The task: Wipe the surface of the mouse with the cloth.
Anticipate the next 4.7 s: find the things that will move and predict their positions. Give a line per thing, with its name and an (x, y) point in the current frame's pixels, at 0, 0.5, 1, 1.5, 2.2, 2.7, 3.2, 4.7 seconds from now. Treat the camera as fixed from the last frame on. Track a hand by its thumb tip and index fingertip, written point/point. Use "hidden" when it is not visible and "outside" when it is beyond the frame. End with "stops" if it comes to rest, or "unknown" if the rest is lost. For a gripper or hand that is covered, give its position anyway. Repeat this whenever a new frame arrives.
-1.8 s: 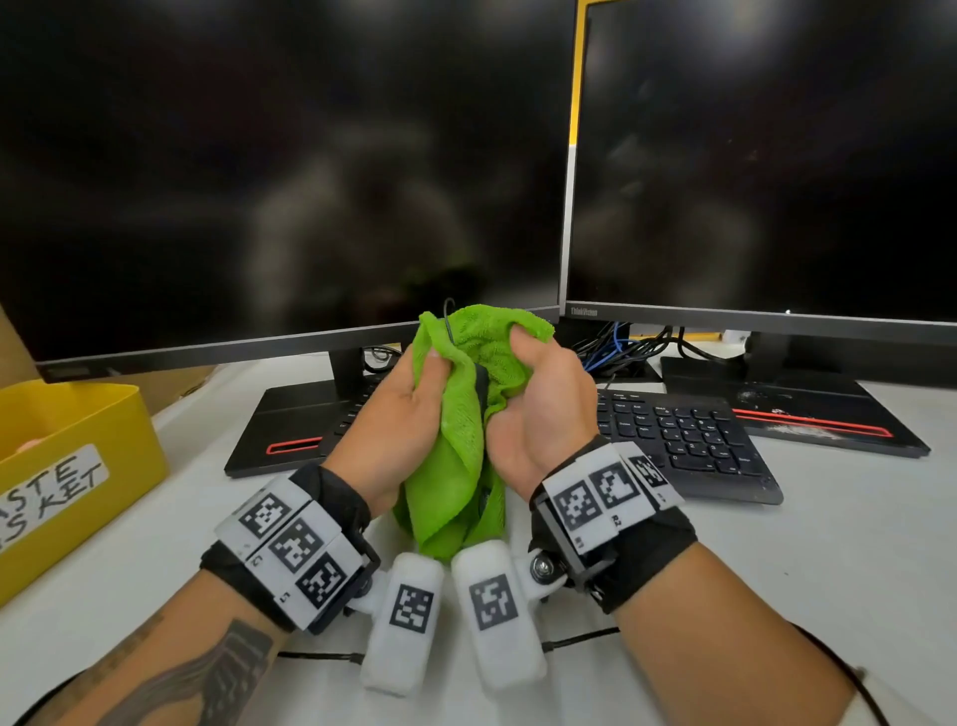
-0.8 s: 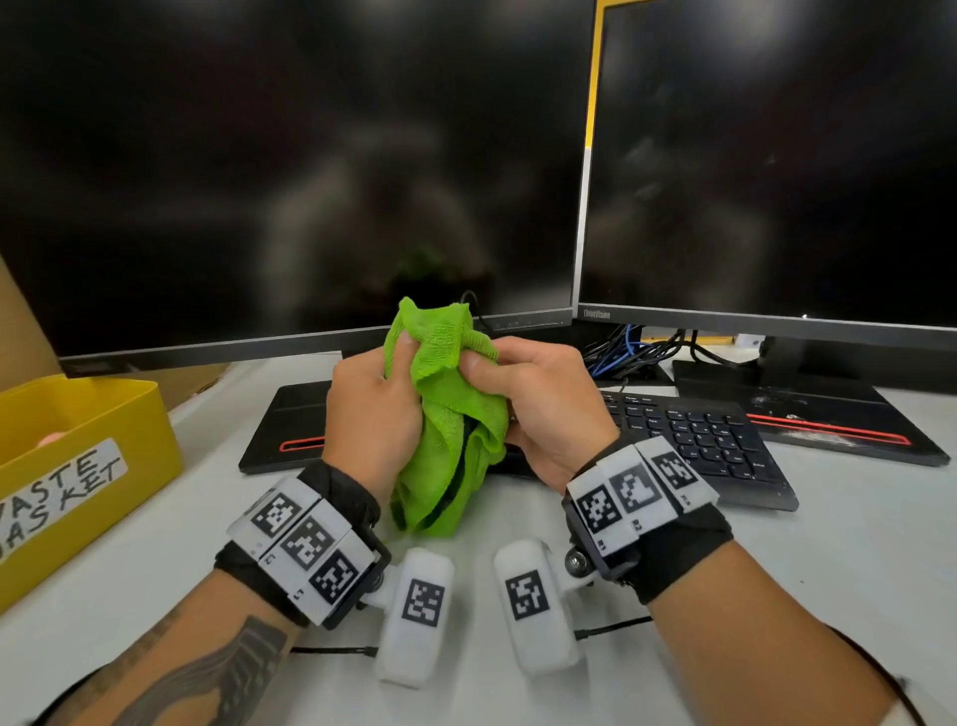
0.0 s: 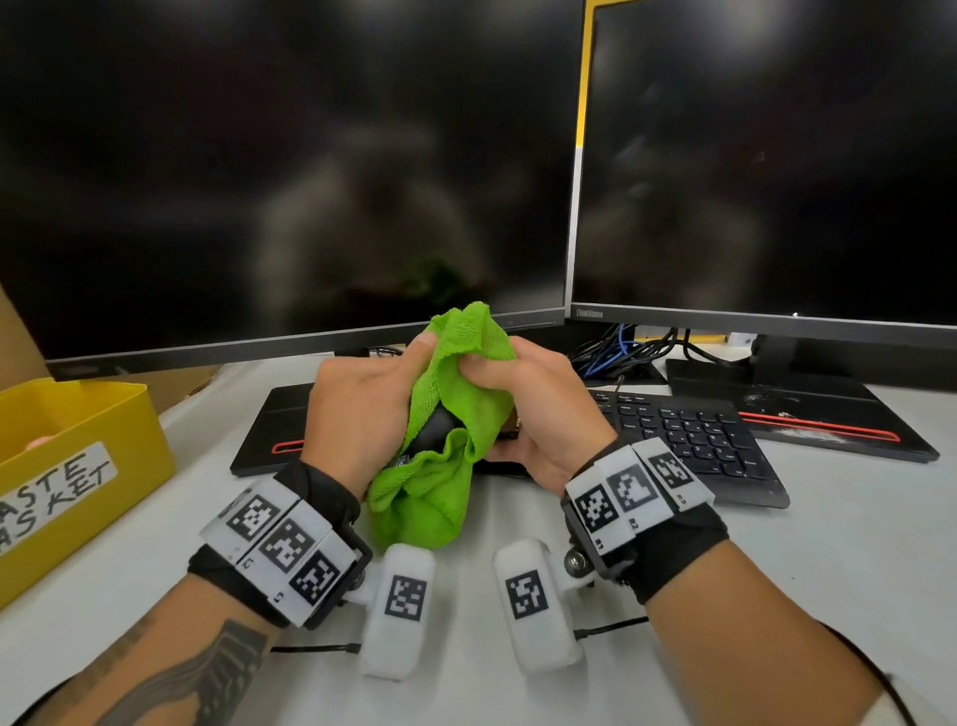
green microfiber cloth: (456, 416) (445, 442) (463, 435) (470, 436) (445, 435) (448, 440) (483, 414) (480, 426)
black wired mouse with red scroll wheel: (435, 425) (447, 386) (449, 405) (448, 385) (447, 356) (450, 332) (462, 324) (442, 356)
left hand: (424, 325)/(416, 385) (387, 321)/(400, 386) (423, 344)/(434, 323) (473, 358)/(482, 365) (394, 314)/(429, 377) (404, 314)/(465, 362) (468, 365)/(469, 343) (428, 327)/(439, 328)
right hand: (458, 361)/(454, 362) (498, 347)/(479, 348) (450, 374)/(469, 337) (498, 336)/(480, 345) (487, 338)/(478, 336) (460, 359)/(467, 333) (489, 344)/(476, 328) (506, 402)/(482, 371)

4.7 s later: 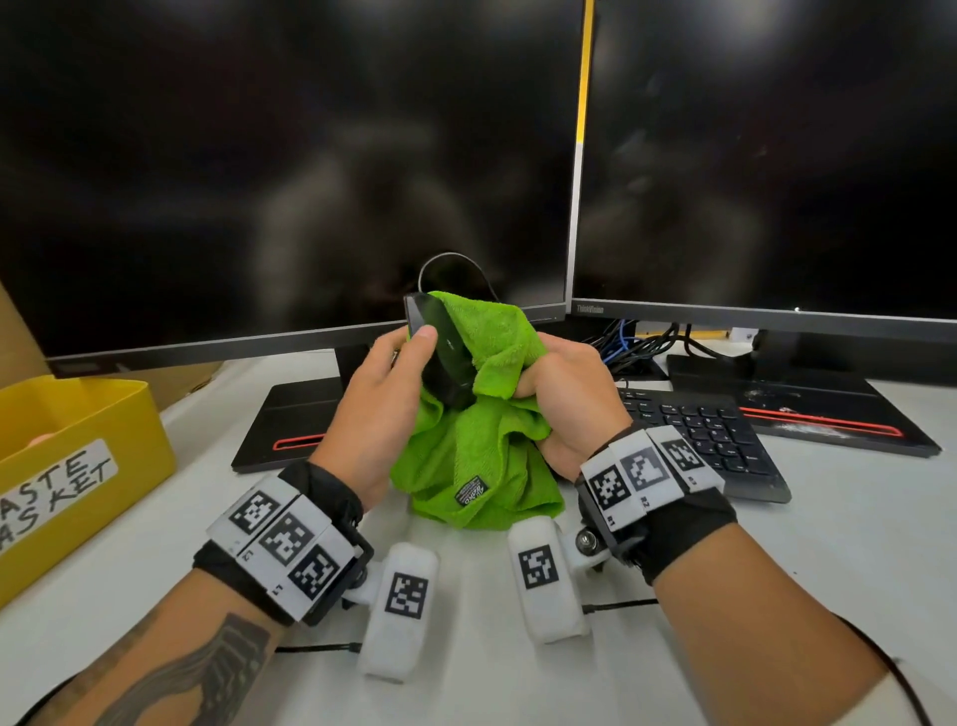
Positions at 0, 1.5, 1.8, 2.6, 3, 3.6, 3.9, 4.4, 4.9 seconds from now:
green microfiber cloth: (481, 422) (508, 420) (496, 444) (495, 453) (492, 456) (489, 443) (494, 443) (475, 457) (491, 469)
black wired mouse with red scroll wheel: (443, 352) (414, 371) (426, 359) (452, 379) (446, 370) (392, 372) (417, 384) (415, 438) (438, 407)
left hand: (429, 323)/(440, 324) (379, 329)/(412, 322) (387, 325)/(428, 309) (448, 342)/(484, 327) (433, 344)/(434, 298) (404, 324)/(423, 339) (418, 339)/(460, 348) (431, 340)/(476, 356) (434, 338)/(483, 370)
right hand: (507, 398)/(483, 367) (565, 291)/(561, 315) (468, 371)/(480, 357) (445, 364)/(495, 376) (473, 356)/(478, 355) (545, 338)/(541, 290) (502, 325)/(486, 298) (419, 386)/(418, 366) (435, 360)/(426, 343)

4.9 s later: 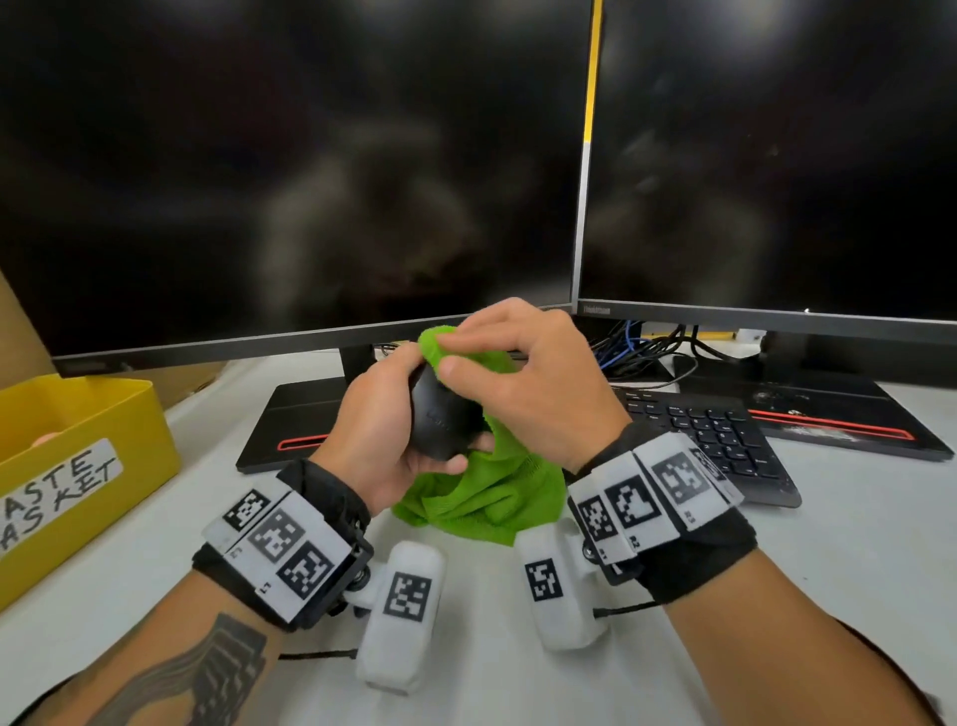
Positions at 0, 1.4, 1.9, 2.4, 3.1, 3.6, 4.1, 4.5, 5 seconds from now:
green microfiber cloth: (496, 472) (496, 479) (500, 474) (504, 472) (501, 467) (497, 467) (501, 454) (520, 459) (525, 456)
black wired mouse with red scroll wheel: (443, 409) (447, 406) (454, 391) (453, 390) (458, 375) (446, 370) (455, 361) (450, 362) (454, 372)
left hand: (439, 339)/(489, 371) (457, 330)/(493, 345) (450, 327)/(498, 337) (448, 327)/(497, 333) (448, 325)/(479, 326) (431, 318)/(475, 349) (488, 393)/(439, 304) (482, 416)/(438, 297) (489, 430)/(443, 309)
right hand: (440, 361)/(431, 344) (461, 368)/(435, 357) (493, 333)/(489, 324) (506, 334)/(488, 319) (523, 325)/(495, 313) (496, 324)/(491, 308) (557, 294)/(548, 277) (520, 323)/(507, 309) (556, 287)/(553, 278)

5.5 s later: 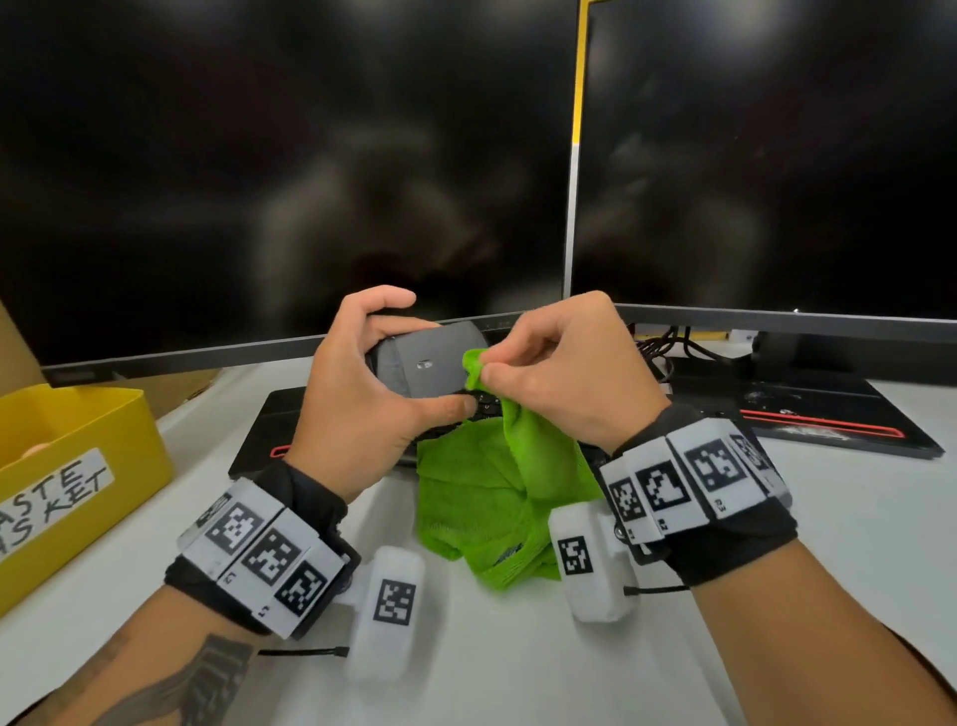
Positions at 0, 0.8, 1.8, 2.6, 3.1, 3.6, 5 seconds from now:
black wired mouse with red scroll wheel: (429, 364) (449, 373) (439, 365) (457, 361) (434, 364) (436, 363) (442, 352)
left hand: (479, 413)/(412, 307) (490, 428)/(426, 321) (470, 428)/(422, 325) (488, 404)/(455, 328) (471, 386)/(473, 342) (469, 387)/(469, 333) (469, 379)/(449, 332)
right hand: (482, 363)/(490, 368) (486, 327)/(481, 322) (491, 377)/(489, 377) (507, 352)/(518, 325) (470, 345)/(464, 333) (485, 344)/(474, 334) (493, 330)/(482, 322)

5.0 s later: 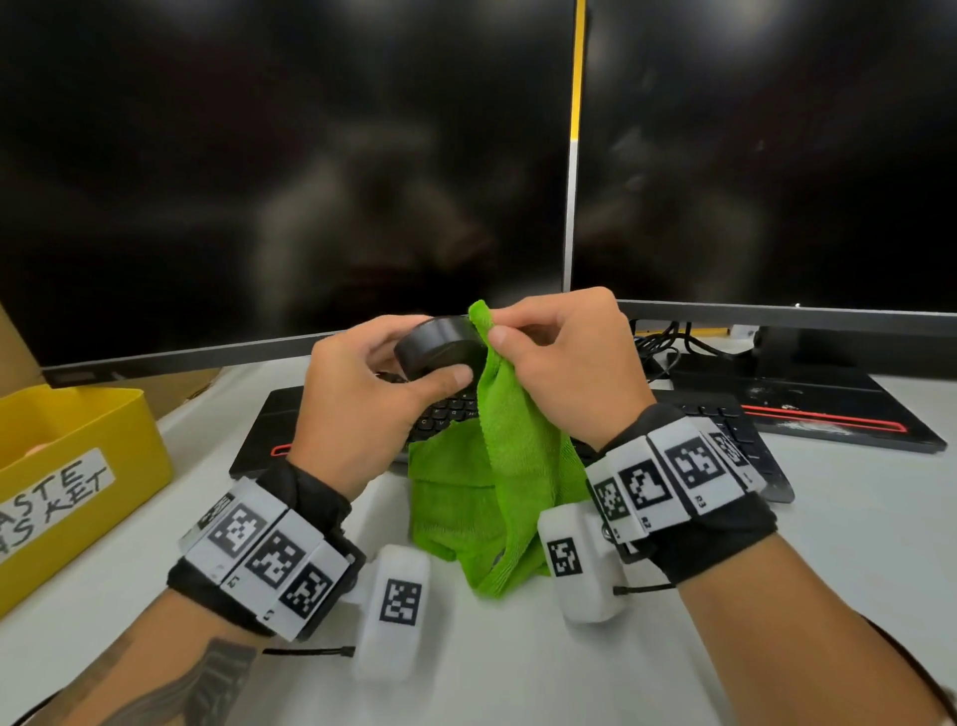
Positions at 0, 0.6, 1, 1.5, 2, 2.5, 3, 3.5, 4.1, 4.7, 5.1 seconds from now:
green microfiber cloth: (493, 472) (491, 473) (494, 468) (496, 464) (486, 479) (496, 483) (509, 458) (517, 443) (490, 464) (503, 440) (489, 445)
black wired mouse with red scroll wheel: (441, 349) (434, 369) (443, 356) (446, 339) (429, 383) (441, 388) (463, 383) (462, 387) (419, 360) (466, 336) (464, 318)
left hand: (468, 376)/(447, 329) (478, 377)/(473, 344) (473, 376)/(466, 333) (470, 366)/(457, 312) (464, 389)/(470, 369) (474, 407)/(484, 371) (466, 409)/(484, 349) (455, 382)/(476, 345) (453, 377)/(453, 320) (513, 385)/(493, 394) (486, 346)/(481, 343)
right hand: (492, 327)/(481, 318) (448, 344)/(430, 328) (476, 334)/(472, 313) (497, 314)/(493, 297) (446, 355)/(433, 350) (460, 360)/(449, 352) (541, 310)/(533, 302) (593, 268)/(592, 258) (430, 361)/(427, 332) (494, 306)/(494, 292) (506, 334)/(479, 306)

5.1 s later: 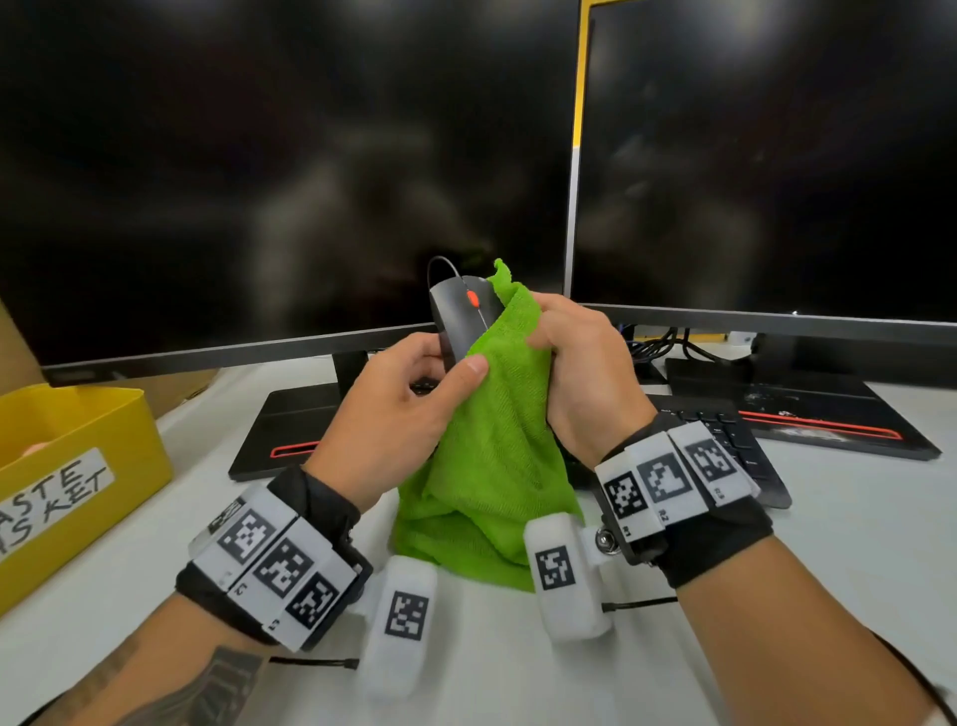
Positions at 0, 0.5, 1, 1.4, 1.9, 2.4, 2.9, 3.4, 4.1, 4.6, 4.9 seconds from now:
green microfiber cloth: (490, 449) (481, 457) (489, 461) (468, 430) (460, 373) (469, 400) (488, 425) (474, 426) (472, 422) (477, 416) (475, 409)
black wired mouse with red scroll wheel: (467, 322) (488, 304) (502, 300) (500, 307) (484, 328) (472, 326) hidden hidden hidden hidden hidden
left hand: (488, 350)/(483, 347) (467, 344)/(489, 369) (495, 371)/(481, 427) (461, 371)/(429, 377) (459, 354)/(445, 312) (461, 331)/(463, 329) (471, 380)/(482, 336) (463, 366)/(451, 352) (490, 378)/(488, 349) (509, 382)/(488, 362) (508, 422)/(503, 384)
right hand: (509, 339)/(481, 310) (492, 336)/(483, 341) (487, 337)/(514, 328) (487, 345)/(519, 324) (485, 368)/(476, 330) (487, 341)/(495, 302) (486, 346)/(496, 322) (483, 358)/(491, 327) (479, 340)/(500, 320) (531, 302)/(534, 311) (515, 284)/(517, 306)

